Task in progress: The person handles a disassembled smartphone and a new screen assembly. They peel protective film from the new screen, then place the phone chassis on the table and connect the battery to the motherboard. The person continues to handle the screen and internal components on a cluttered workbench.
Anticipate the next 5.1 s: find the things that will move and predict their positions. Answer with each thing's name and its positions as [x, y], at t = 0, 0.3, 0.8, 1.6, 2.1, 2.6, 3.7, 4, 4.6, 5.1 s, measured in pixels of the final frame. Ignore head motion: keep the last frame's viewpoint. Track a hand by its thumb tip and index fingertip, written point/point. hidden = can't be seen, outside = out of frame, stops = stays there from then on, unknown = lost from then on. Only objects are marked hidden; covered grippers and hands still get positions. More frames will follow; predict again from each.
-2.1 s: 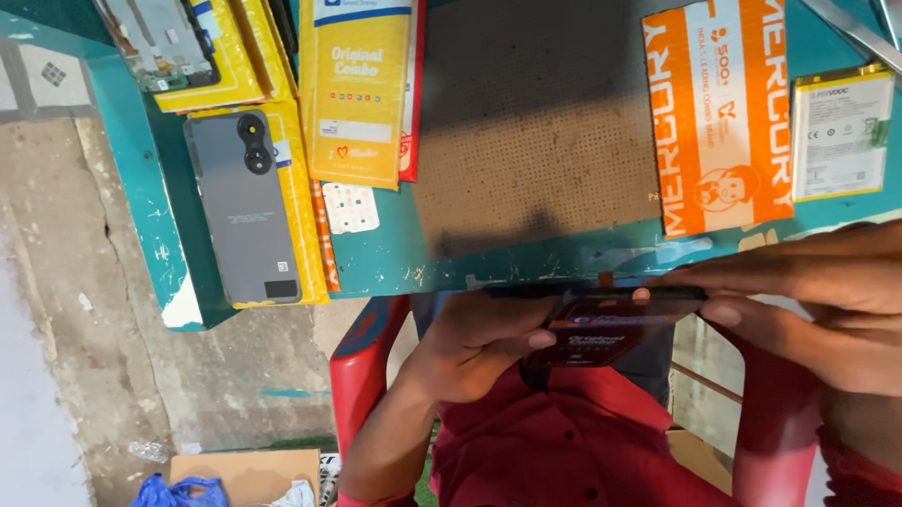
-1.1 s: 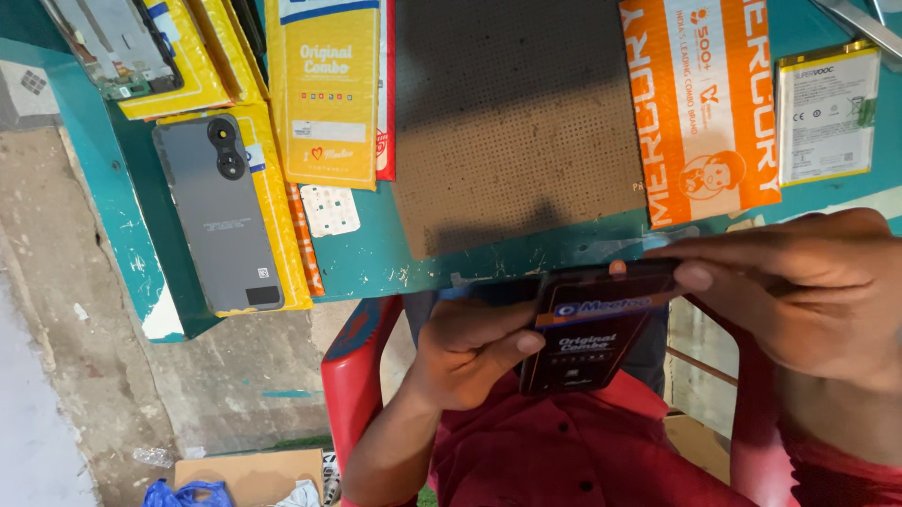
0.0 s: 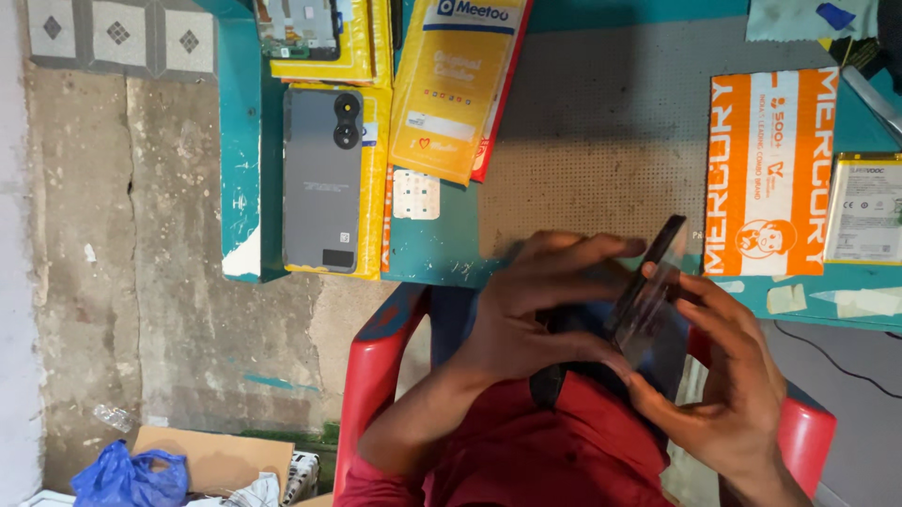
open-backed smartphone with printed screen film: [645, 289] [632, 303] [631, 308] [583, 239] [581, 242] [580, 234] [600, 249] [601, 246] [604, 243] [606, 239]
left hand: [613, 370]/[619, 284] [612, 385]/[631, 242] [603, 372]/[624, 268] [541, 245]/[561, 174] [545, 250]/[560, 179] [567, 278]/[534, 174] [588, 310]/[565, 176] [588, 305]/[560, 171] [589, 299]/[564, 173] [592, 290]/[563, 173]
right hand: [623, 369]/[687, 299] [625, 384]/[689, 309] [624, 388]/[691, 311] [683, 348]/[708, 346] [678, 347]/[699, 346] [695, 333]/[704, 314] [690, 357]/[713, 224] [696, 349]/[709, 222] [716, 349]/[693, 232] [719, 344]/[700, 227]

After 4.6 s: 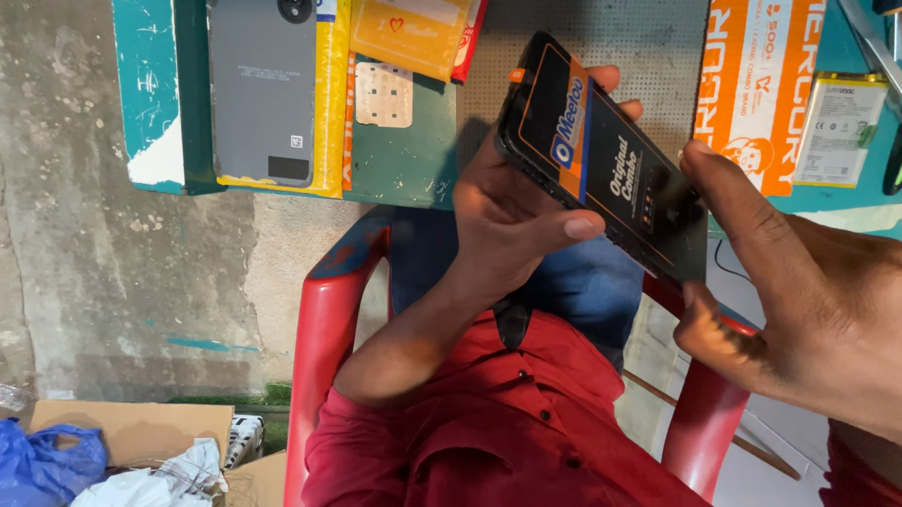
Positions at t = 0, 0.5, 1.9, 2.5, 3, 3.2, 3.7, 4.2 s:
open-backed smartphone with printed screen film: [609, 163] [609, 160] [594, 169] [583, 159] [593, 162] [594, 163] [599, 183] [623, 208]
left hand: [596, 224]/[567, 81] [600, 214]/[564, 83] [575, 235]/[562, 60] [541, 218]/[539, 52] [543, 221]/[547, 52] [553, 225]/[551, 49] [566, 272]/[566, 37] [584, 300]/[599, 87]
right hand: [711, 277]/[710, 145] [711, 272]/[713, 142] [673, 326]/[695, 239] [656, 296]/[727, 283] [689, 299]/[714, 311] [697, 298]/[711, 306] [672, 318]/[698, 317] [665, 362]/[699, 330]

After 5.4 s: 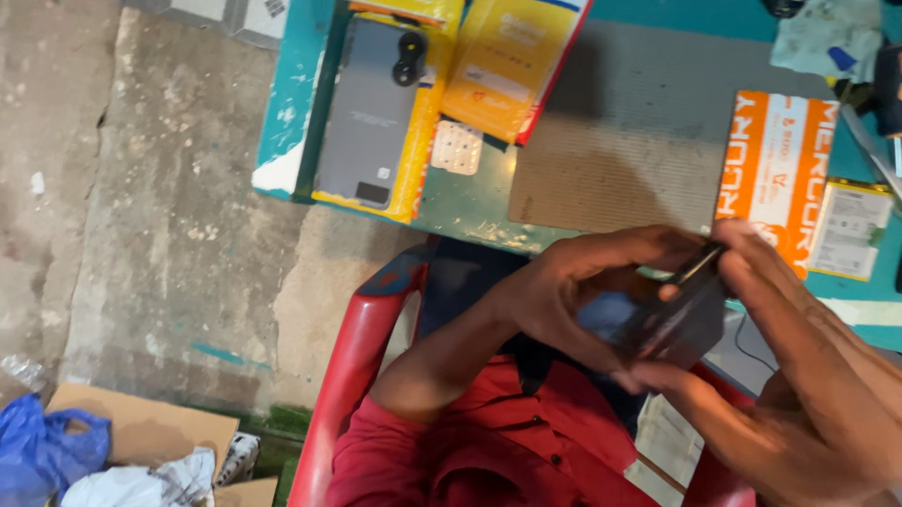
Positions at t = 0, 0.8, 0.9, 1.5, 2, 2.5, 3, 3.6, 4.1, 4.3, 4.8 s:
open-backed smartphone with printed screen film: [674, 313] [659, 388] [661, 389] [664, 394] [671, 396] [665, 391] [656, 398] [655, 395] [642, 385] [648, 389] [642, 369]
left hand: [627, 387]/[690, 262] [583, 425]/[681, 358] [582, 427]/[682, 360] [580, 431]/[686, 365] [583, 428]/[685, 369] [584, 422]/[684, 370] [593, 417]/[682, 378] [598, 411]/[674, 380] [597, 394]/[671, 378] [605, 397]/[675, 377] [617, 384]/[665, 366]
right hand: [646, 356]/[742, 251] [746, 352]/[734, 326] [741, 365]/[732, 336] [731, 387]/[724, 349] [726, 392]/[715, 350] [728, 400]/[702, 334] [691, 385]/[675, 348] [687, 387]/[662, 334] [714, 376]/[692, 339] [726, 378]/[687, 340] [723, 342]/[693, 317]

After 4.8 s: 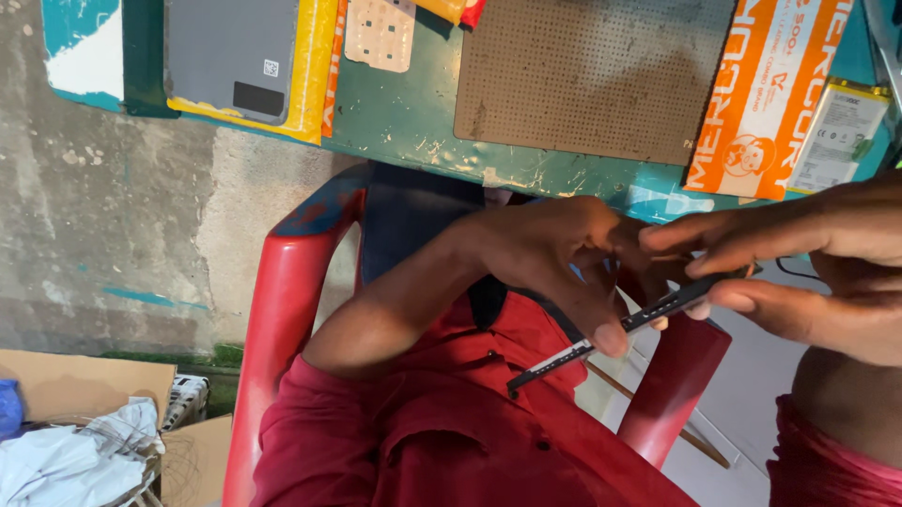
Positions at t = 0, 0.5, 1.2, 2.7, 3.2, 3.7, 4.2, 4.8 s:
open-backed smartphone with printed screen film: [634, 324] [649, 312] [800, 187] [779, 218] [744, 200] [756, 221] [770, 235] [623, 228]
left hand: [608, 349]/[658, 317] [637, 330]/[700, 254] [757, 291]/[665, 54] [766, 331]/[731, 132] [789, 352]/[768, 151] [793, 380]/[784, 148] [789, 374]/[792, 145] [576, 297]/[702, 76]
right hand: [732, 289]/[701, 261] [725, 273]/[708, 234] [710, 311]/[772, 293] [740, 288]/[646, 318] [646, 282]/[614, 288] [656, 295]/[620, 294] [736, 273]/[647, 279] [780, 240]/[677, 225]

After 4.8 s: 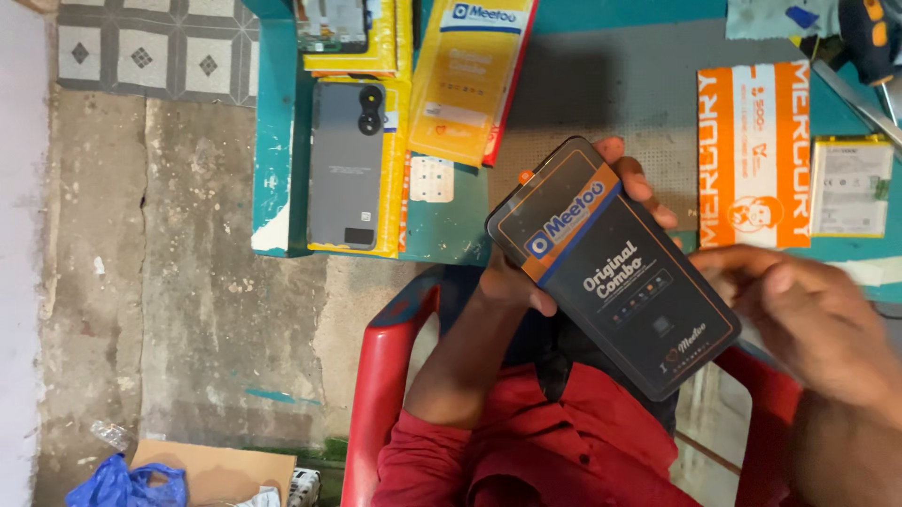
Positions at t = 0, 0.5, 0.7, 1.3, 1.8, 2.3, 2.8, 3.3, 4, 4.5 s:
open-backed smartphone with printed screen film: [613, 268] [628, 278] [641, 252] [672, 228] [666, 237] [762, 249] [808, 270] [787, 261] [699, 160] [784, 156]
orange and white Mercury pouch: [754, 155] [754, 155] [754, 155] [754, 155] [754, 155] [754, 155] [741, 146] [665, 166] [622, 175] [630, 178]
yellow Meetoo pouch stacked with red packet: [469, 76] [469, 76] [469, 76] [469, 76] [469, 76] [469, 76] [469, 76] [469, 76] [469, 76] [484, 63]
left hand: [553, 312]/[609, 153] [590, 308]/[643, 182] [594, 276]/[628, 200] [620, 252]/[641, 215] [612, 250]/[635, 225] [677, 180]/[703, 150] [710, 156]/[753, 108] [628, 198]/[637, 123] [589, 219]/[572, 104] [499, 102]/[481, 46]
right hand: [774, 265]/[693, 267] [728, 283]/[621, 305] [746, 263]/[637, 275] [750, 275]/[673, 266] [763, 282]/[646, 262] [849, 290]/[712, 260] outside/[750, 262] [868, 293]/[729, 265] [754, 200]/[699, 220] [869, 186]/[735, 169]

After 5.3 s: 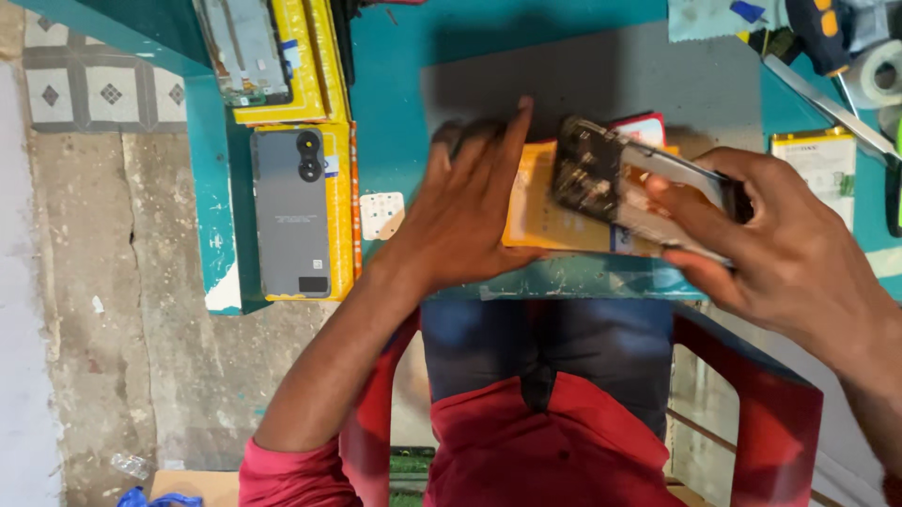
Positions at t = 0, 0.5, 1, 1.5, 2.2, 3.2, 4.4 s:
open-backed smartphone with printed screen film: [648, 190] [597, 213] [592, 219] [589, 199] [587, 183] [569, 186] [569, 186]
yellow Meetoo pouch stacked with red packet: [592, 194] [584, 194] [579, 207] [575, 189] [574, 178] [560, 176] [560, 176]
left hand: [552, 261]/[525, 106] [542, 271]/[536, 121] [532, 278]/[532, 122] [528, 253]/[526, 120] [527, 249]/[512, 128] [527, 235]/[508, 134] [529, 241]/[502, 137]
right hand: [665, 270]/[660, 194] [628, 260]/[598, 206] [615, 290]/[617, 196] [617, 249]/[630, 157] [634, 265]/[640, 146] [569, 203]/[546, 197] [557, 206]/[543, 198]

